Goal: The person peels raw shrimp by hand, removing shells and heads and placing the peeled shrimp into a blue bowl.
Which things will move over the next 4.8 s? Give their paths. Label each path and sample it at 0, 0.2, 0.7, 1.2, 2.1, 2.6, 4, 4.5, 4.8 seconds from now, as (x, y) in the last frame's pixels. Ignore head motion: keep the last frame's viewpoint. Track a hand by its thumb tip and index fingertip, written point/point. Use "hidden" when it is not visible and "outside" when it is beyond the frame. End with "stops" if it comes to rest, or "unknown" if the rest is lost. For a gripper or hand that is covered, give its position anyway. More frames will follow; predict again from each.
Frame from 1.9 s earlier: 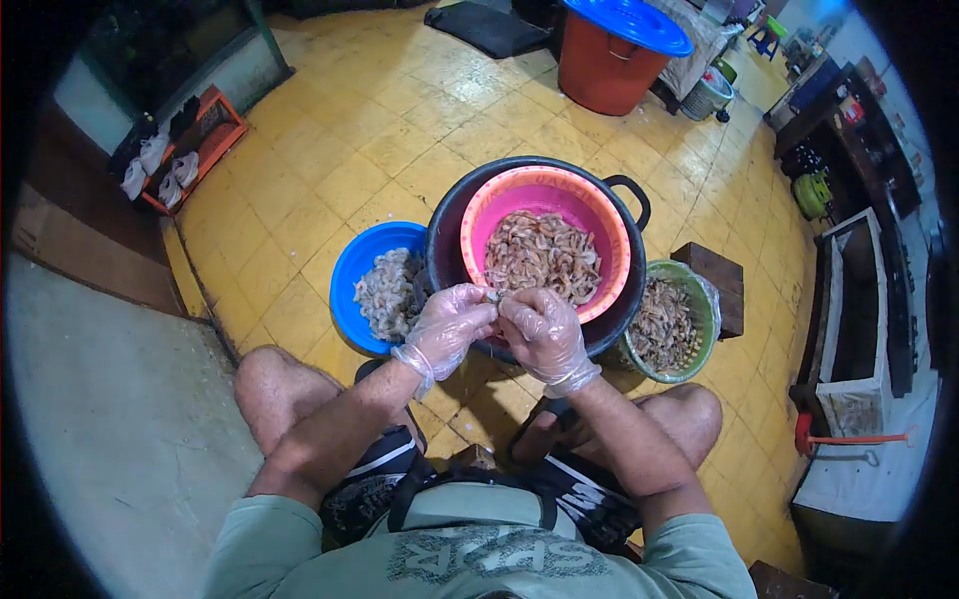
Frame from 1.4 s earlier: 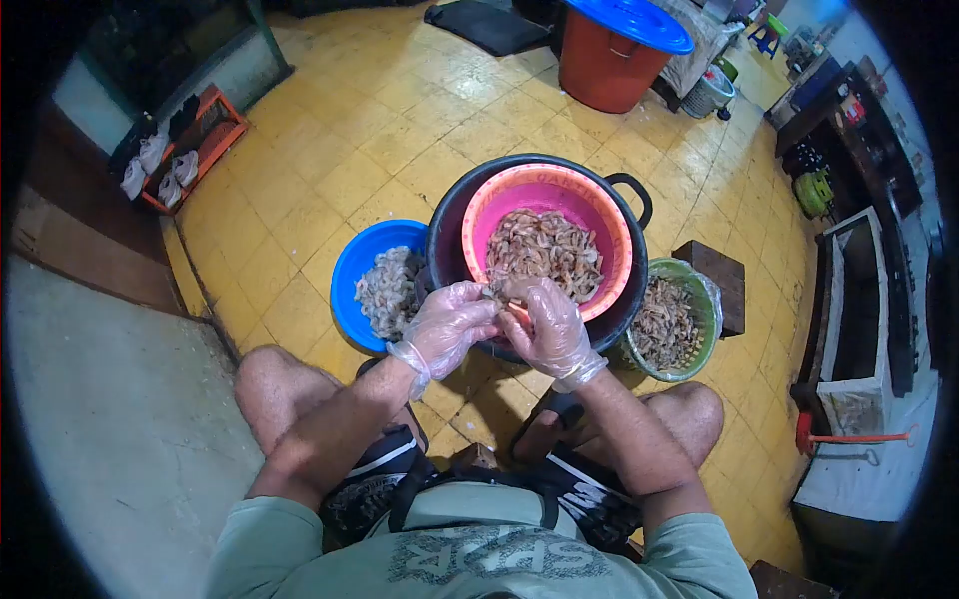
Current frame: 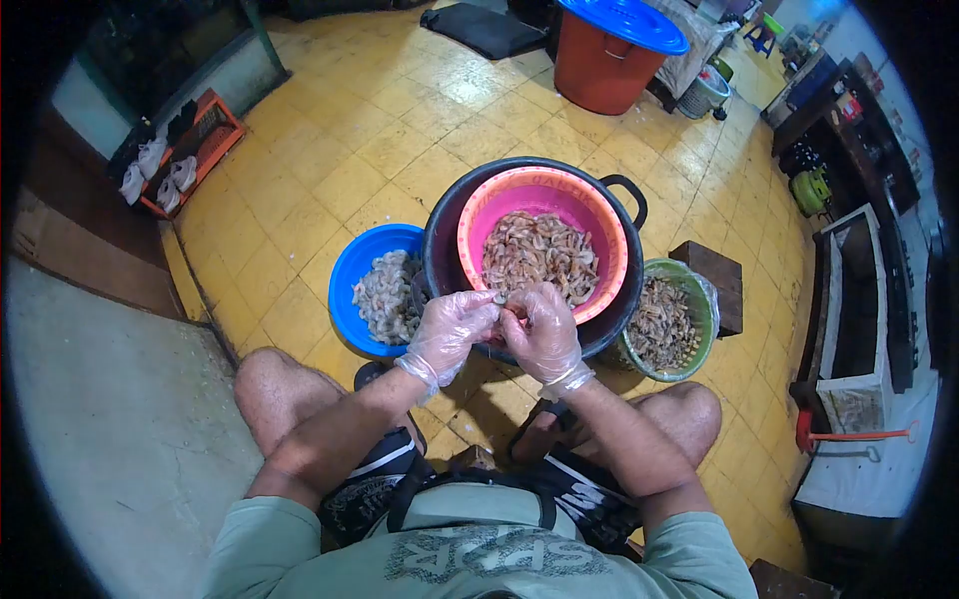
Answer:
raw shrimp: (499, 299) (502, 300) (506, 306) (506, 313) (506, 306) (503, 302) (494, 301) (444, 274) hidden
left hand: (490, 311)/(497, 297) (492, 316)/(495, 297) (494, 310)/(502, 291) (494, 314)/(505, 300) (494, 311)/(493, 291) (494, 313)/(491, 292) (492, 313)/(491, 291) (441, 267)/(447, 252) (384, 262)/(385, 252)
right hand: (507, 311)/(514, 306) (511, 313)/(516, 310) (513, 311)/(511, 314) (514, 307)/(516, 310) (515, 307)/(527, 303) (499, 313)/(499, 318) (493, 321)/(496, 319) (500, 326)/(503, 325) (509, 325)/(511, 324)

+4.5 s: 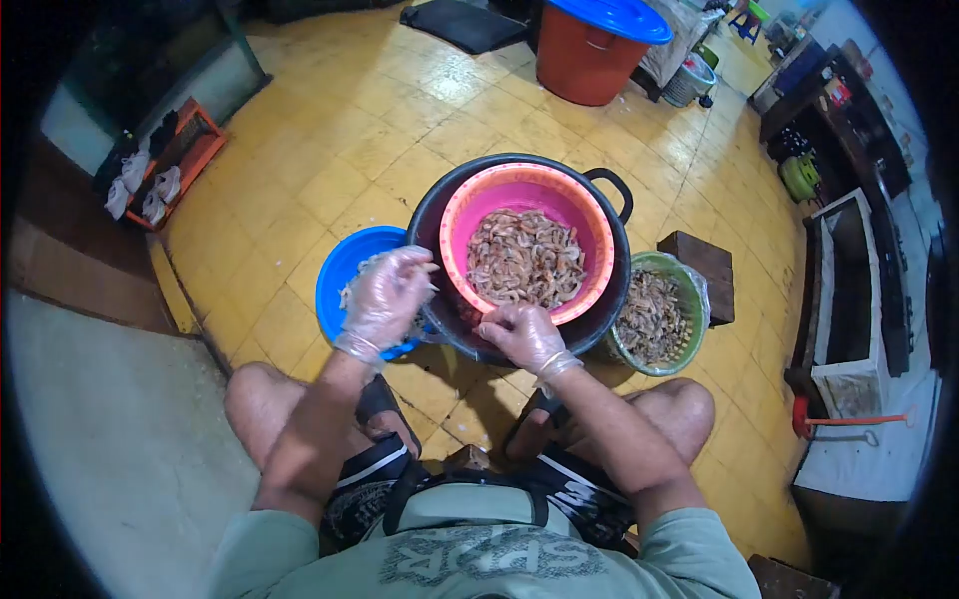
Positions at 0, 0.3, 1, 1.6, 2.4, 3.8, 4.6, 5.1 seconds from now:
raw shrimp: hidden hidden hidden hidden (541, 248) (493, 296) (482, 305) (465, 285)
left hand: (423, 273)/(428, 257) (367, 269)/(367, 258) (393, 283)/(390, 255) (408, 291)/(407, 264) (420, 293)/(420, 266) (483, 311)/(479, 291) (478, 310)/(474, 305) (459, 296)/(459, 263)
right hand: (485, 329)/(489, 328) (495, 326)/(497, 325) (558, 257)/(559, 248) (541, 278)/(536, 273) (538, 253)/(545, 250) (509, 302)/(492, 290) (498, 314)/(497, 308) (484, 314)/(479, 301)

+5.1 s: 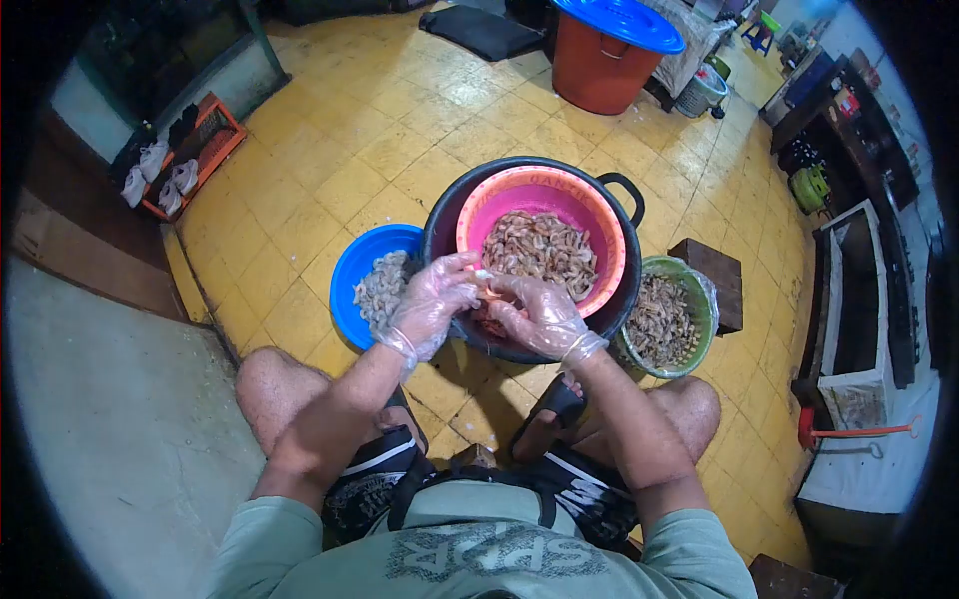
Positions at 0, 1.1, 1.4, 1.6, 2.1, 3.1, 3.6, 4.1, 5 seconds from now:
raw shrimp: (481, 277) (487, 313) (496, 305) (497, 306) (495, 303) (493, 311) (480, 301) (486, 299) (457, 269)
left hand: (474, 288)/(475, 257) (489, 304)/(489, 295) (494, 310)/(496, 298) (489, 309)/(496, 296) (487, 304)/(489, 289) (488, 307)/(492, 291) (474, 295)/(479, 280) (483, 300)/(481, 275) (449, 263)/(444, 237)
right hand: (498, 305)/(494, 293) (497, 309)/(497, 289) (499, 315)/(497, 300) (501, 310)/(501, 297) (501, 299)/(498, 301) (504, 308)/(500, 290) (522, 297)/(521, 290) (496, 308)/(499, 314) (508, 305)/(509, 302)

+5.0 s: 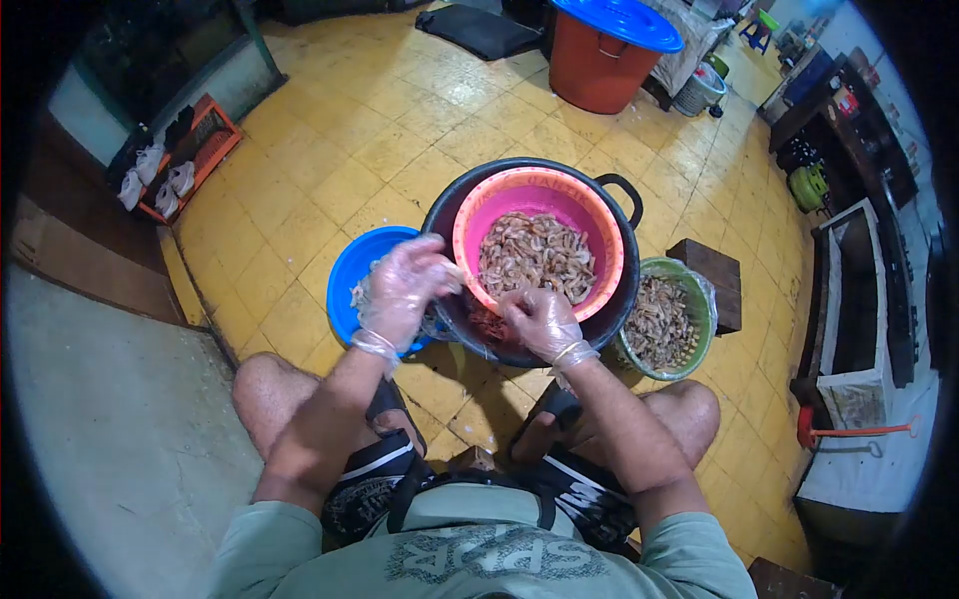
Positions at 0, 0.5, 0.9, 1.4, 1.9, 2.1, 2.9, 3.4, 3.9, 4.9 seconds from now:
raw shrimp: (454, 274) (354, 240) hidden hidden hidden hidden hidden hidden hidden hidden
raw shrimp: hidden hidden hidden hidden (551, 258) (507, 295) (486, 299) (490, 305) (486, 300) (494, 308)
left hand: (445, 269)/(440, 242) (349, 239)/(346, 228) (387, 281)/(385, 264) (402, 271)/(398, 248) (484, 289)/(488, 282) (501, 303)/(505, 298) (477, 305)/(478, 280) (484, 309)/(480, 302) (479, 303)/(477, 292) (492, 317)/(496, 301)
right hand: (506, 309)/(507, 306) (502, 335)/(500, 332) (518, 304)/(516, 305) (521, 238)/(518, 234) (548, 257)/(547, 252) (514, 297)/(513, 296) (500, 310)/(499, 304) (504, 308)/(501, 309) (511, 309)/(512, 295) (498, 313)/(506, 314)

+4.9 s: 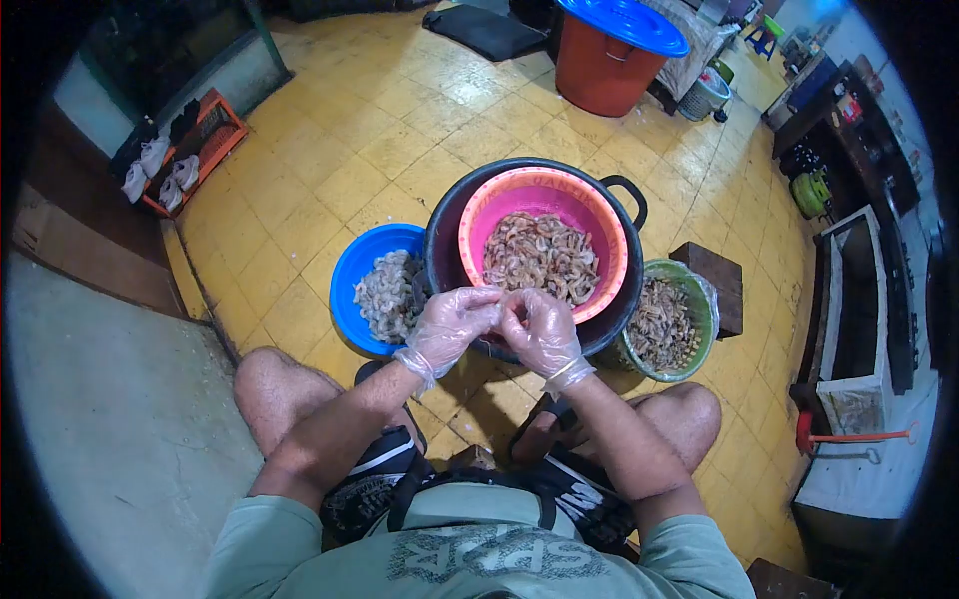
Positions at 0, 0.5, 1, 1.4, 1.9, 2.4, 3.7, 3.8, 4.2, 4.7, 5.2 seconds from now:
raw shrimp: (499, 305) (497, 305) (485, 306) (492, 309) (497, 310) (497, 316) (481, 299) (484, 299) (491, 309) stops
left hand: (497, 314)/(501, 298) (496, 315)/(501, 295) (477, 303)/(486, 290) (489, 312)/(495, 301) (493, 318)/(495, 307) (491, 314)/(495, 307) (476, 294)/(478, 286) (478, 297)/(482, 286) (494, 315)/(493, 309) stops
right hand: (504, 310)/(511, 312) (503, 315)/(507, 316) (519, 307)/(510, 295) (498, 321)/(497, 300) (497, 323)/(506, 321) (510, 311)/(513, 312) (517, 327)/(520, 321) (523, 319)/(527, 312) (497, 322)/(500, 310) (506, 314)/(507, 310) (498, 322)/(502, 313)

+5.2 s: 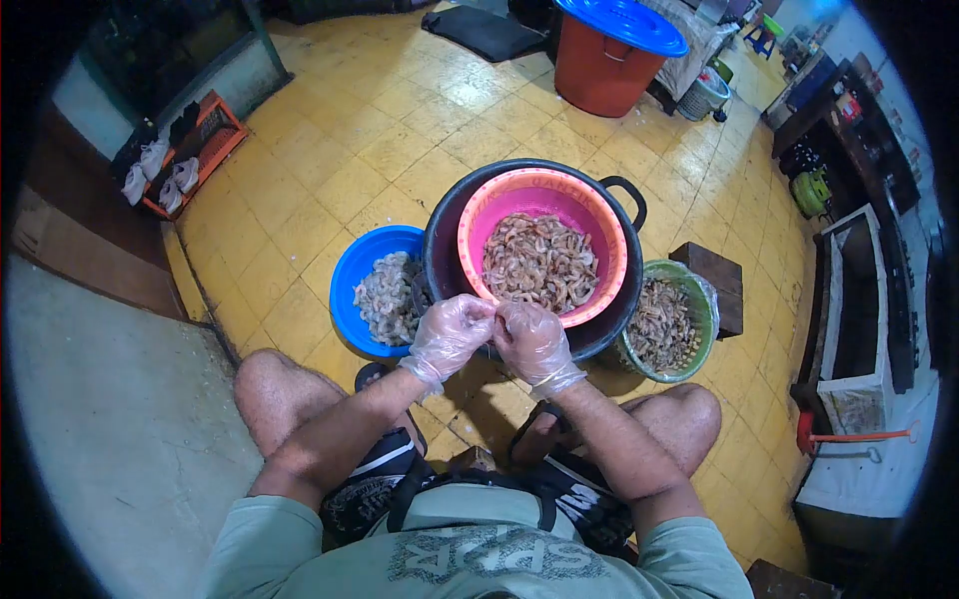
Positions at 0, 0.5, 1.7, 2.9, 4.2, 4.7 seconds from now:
raw shrimp: (496, 311) (495, 312) (466, 277) hidden hidden hidden
raw shrimp: hidden hidden hidden hidden (546, 284) (511, 283)
left hand: (492, 320)/(489, 313) (485, 308)/(489, 298) (457, 275)/(463, 263) (408, 265)/(404, 237) (530, 288)/(530, 272) (505, 291)/(504, 280)
right hand: (497, 324)/(501, 314) (507, 311)/(509, 318) (460, 293)/(462, 286) (542, 231)/(543, 227) (547, 281)/(547, 285) (512, 287)/(513, 290)

